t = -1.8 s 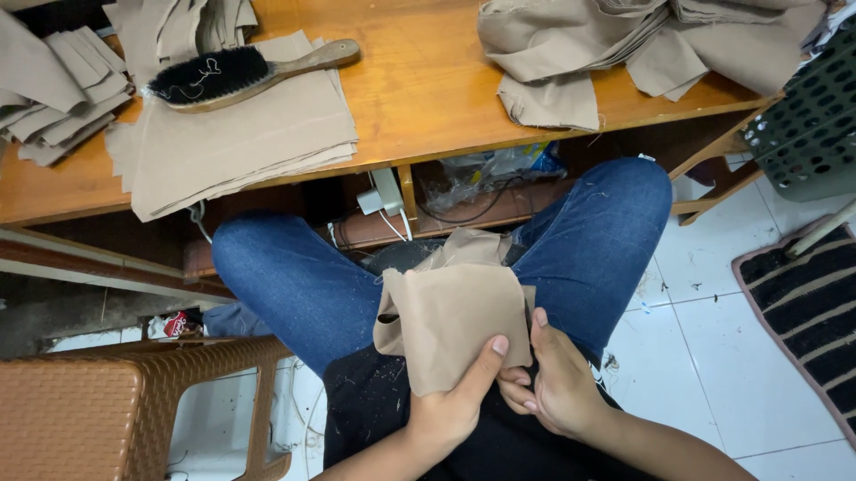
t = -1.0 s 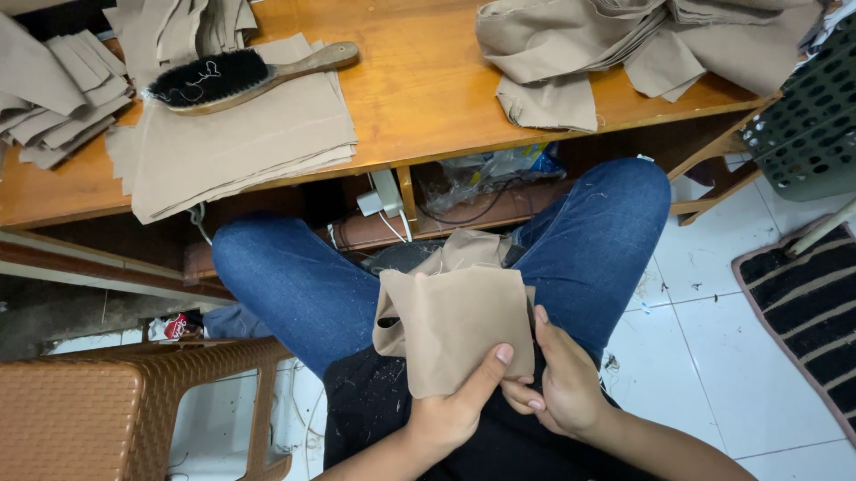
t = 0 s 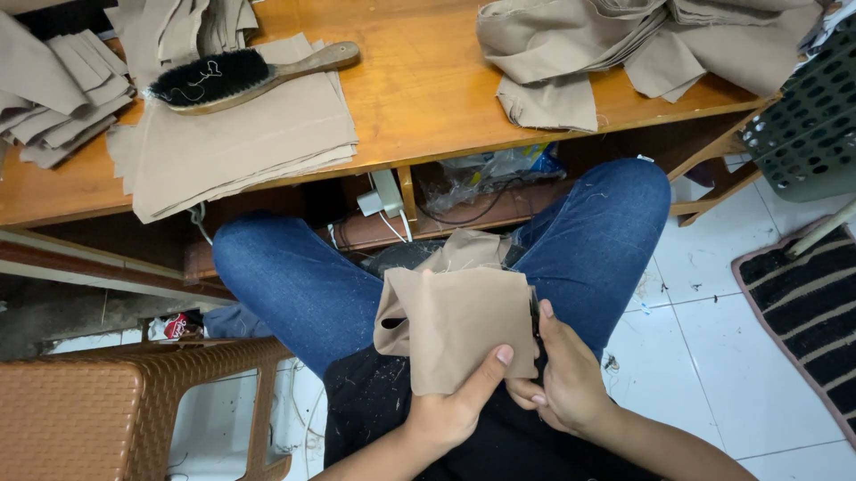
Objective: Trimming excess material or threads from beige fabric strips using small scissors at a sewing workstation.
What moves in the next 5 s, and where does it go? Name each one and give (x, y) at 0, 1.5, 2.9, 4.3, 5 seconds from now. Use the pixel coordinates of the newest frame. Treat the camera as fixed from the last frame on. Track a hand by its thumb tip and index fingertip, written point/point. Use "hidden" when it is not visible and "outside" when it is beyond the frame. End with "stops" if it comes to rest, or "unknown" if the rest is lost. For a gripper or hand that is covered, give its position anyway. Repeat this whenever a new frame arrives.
left hand: (502, 352)/(490, 308) (503, 351)/(489, 297) (508, 352)/(505, 321) (506, 354)/(497, 314) (505, 356)/(500, 312)
right hand: (547, 304)/(491, 346) (551, 302)/(533, 355) (555, 298)/(503, 343) (551, 300)/(499, 332) (552, 299)/(527, 346)

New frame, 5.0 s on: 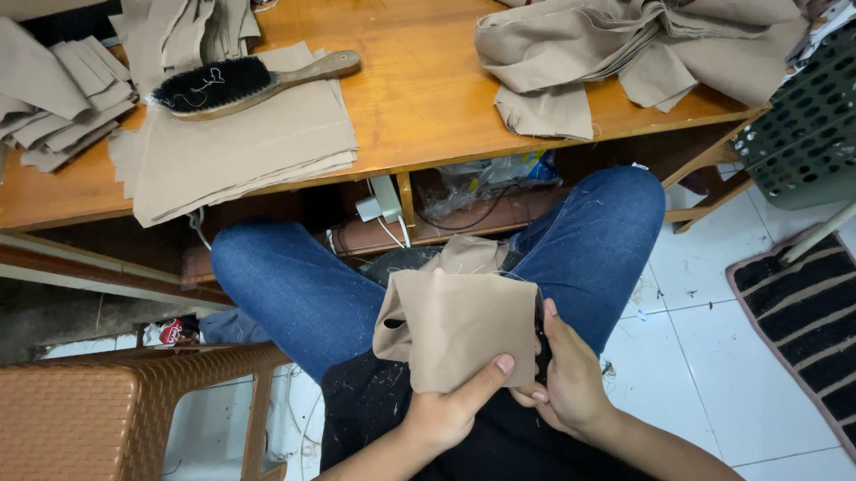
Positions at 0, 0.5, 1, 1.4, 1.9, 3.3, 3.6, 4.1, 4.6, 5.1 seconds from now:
long beige fabric strip: (460, 326) (459, 326) (459, 328) (453, 332) (457, 332) (463, 329) (462, 328) (459, 326) (453, 323) (438, 329)
small black thread snips: (540, 323) (540, 321) (540, 320) (534, 325) (541, 323) (550, 311) (557, 310) (603, 280) (590, 276) (521, 344)
left hand: (505, 359)/(499, 315) (504, 359)/(434, 274) (503, 365)/(483, 303) (496, 373)/(431, 277) (507, 370)/(437, 281) (498, 377)/(503, 332) (493, 375)/(492, 333) (488, 376)/(483, 324) (468, 343)/(467, 310) (460, 353)/(392, 279)
right hand: (550, 303)/(525, 349) (552, 301)/(536, 350) (551, 300)/(529, 346) (545, 306)/(529, 359) (557, 301)/(534, 351) (564, 294)/(535, 340) (578, 290)/(548, 334) (571, 277)/(557, 296) (558, 272)/(529, 262) (480, 348)/(490, 353)

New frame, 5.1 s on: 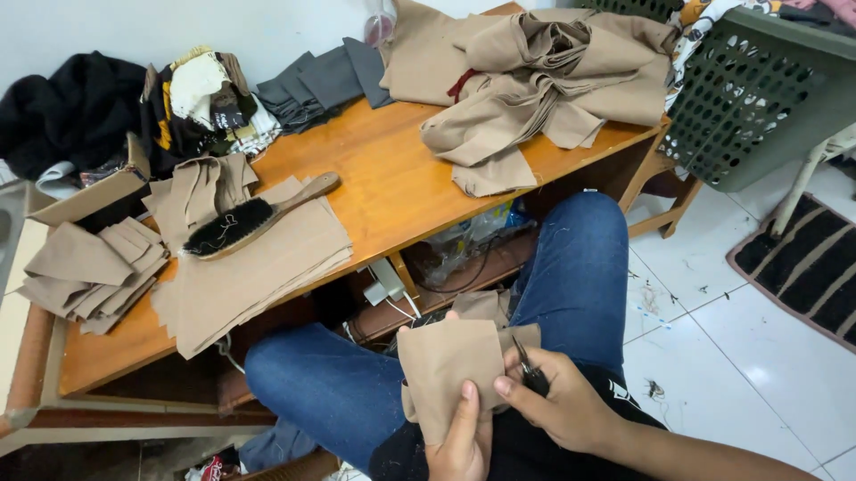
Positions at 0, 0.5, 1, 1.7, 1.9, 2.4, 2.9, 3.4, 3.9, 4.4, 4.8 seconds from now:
long beige fabric strip: (452, 370) (450, 355) (446, 391) (450, 375) (455, 375) (461, 372) (463, 369) (464, 369) (464, 368) (482, 382) (483, 375)
small black thread snips: (530, 369) (546, 355) (536, 399) (534, 393) (536, 393) hidden hidden hidden hidden (555, 326) (570, 344)
left hand: (473, 383)/(406, 341) (459, 365)/(453, 343) (498, 384)/(484, 354) (498, 386)/(500, 380) (502, 388)/(485, 356) (502, 379)/(521, 421) (507, 376)/(530, 425) (509, 378)/(524, 439) (509, 376)/(518, 453) (515, 445)/(517, 439) (425, 384)/(429, 359)
right hand: (496, 381)/(507, 385) (512, 364)/(513, 370) (537, 368)/(528, 414) (534, 363)/(539, 426) (532, 359)/(538, 422) (542, 350)/(543, 421) (541, 347)/(536, 424) (540, 347)/(542, 421) (537, 344)/(542, 420) (540, 326)/(543, 348) (530, 371)/(569, 365)

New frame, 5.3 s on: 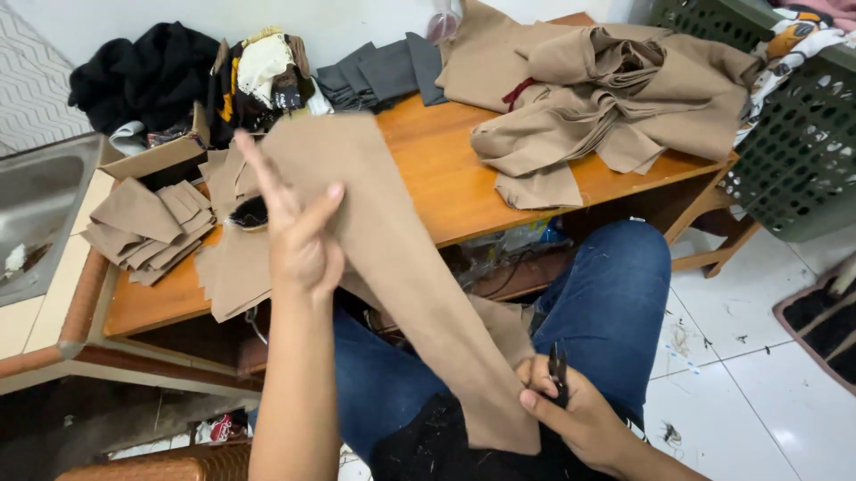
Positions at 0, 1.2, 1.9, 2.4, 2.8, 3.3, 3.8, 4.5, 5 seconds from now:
long beige fabric strip: (395, 261) (416, 266) (413, 274) (410, 274) (422, 262) stops
small black thread snips: (558, 374) (542, 338) (538, 337) (539, 337) (559, 318) stops
right hand: (524, 387)/(554, 396) (510, 349)/(539, 357) (508, 347)/(534, 356) (510, 346)/(536, 353) (531, 323)/(554, 332) stops

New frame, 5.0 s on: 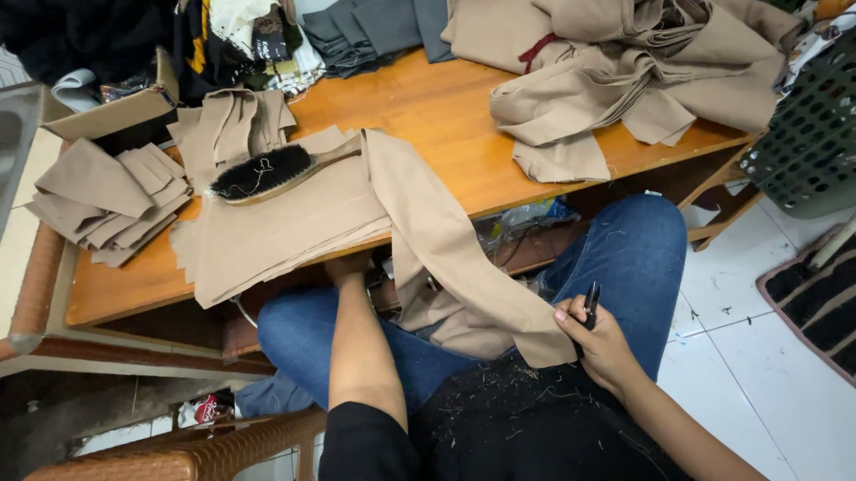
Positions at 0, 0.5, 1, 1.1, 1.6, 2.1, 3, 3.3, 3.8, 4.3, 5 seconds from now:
long beige fabric strip: (441, 249) (441, 243) (440, 246) (443, 255) (488, 280) (484, 292) (473, 314) (482, 320) (464, 319) (480, 328) (479, 326)
small black thread snips: (590, 307) (591, 307) (600, 314) (599, 318) (642, 352) (650, 390) (647, 431) (638, 441) (650, 415) (631, 452) (625, 445)
left hand: (371, 240)/(348, 228) (368, 225)/(357, 220) (352, 274)/(354, 271) (387, 318)/(399, 328) (531, 346)/(526, 318) (525, 346)/(572, 339) (599, 419)/(579, 389) (600, 419)/(619, 415) (597, 425)/(582, 411) (605, 431)/(593, 416) (600, 429)/(589, 416)
right hand: (558, 314)/(583, 322) (558, 316)/(586, 321) (567, 320)/(594, 327) (565, 327)/(594, 333) (600, 369)/(641, 373) (606, 420)/(646, 414) (644, 390)/(630, 436) (630, 402)/(603, 452) (611, 428)/(625, 437) (620, 422)/(600, 468) (611, 412)/(621, 461)

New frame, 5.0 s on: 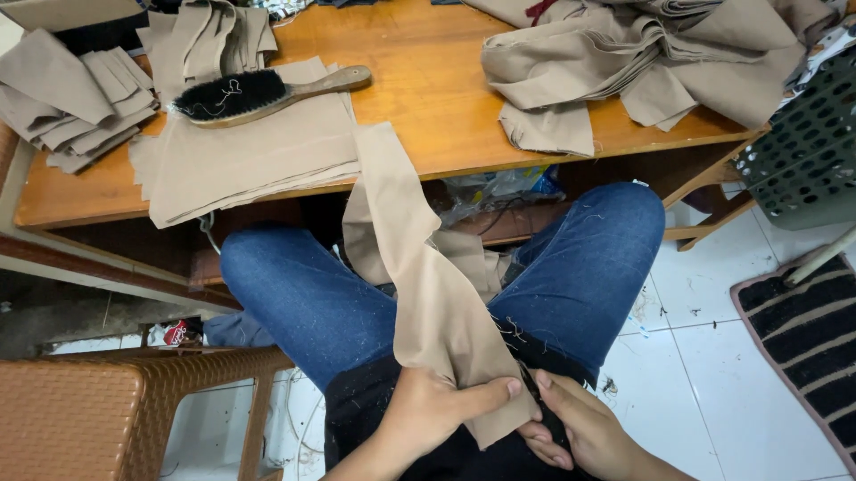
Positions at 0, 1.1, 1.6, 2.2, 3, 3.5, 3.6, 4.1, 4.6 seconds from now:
small black thread snips: (542, 404) (532, 391) (528, 388) (533, 390) (531, 386) (534, 392) (533, 389) (537, 390) (533, 382)
left hand: (514, 382)/(509, 369) (512, 376)/(506, 356) (512, 375)/(503, 362) (516, 376)/(507, 359) (516, 374)/(504, 357) (516, 372)/(510, 354) (515, 373)/(509, 352) (523, 377)/(517, 355) (525, 383)/(520, 355)

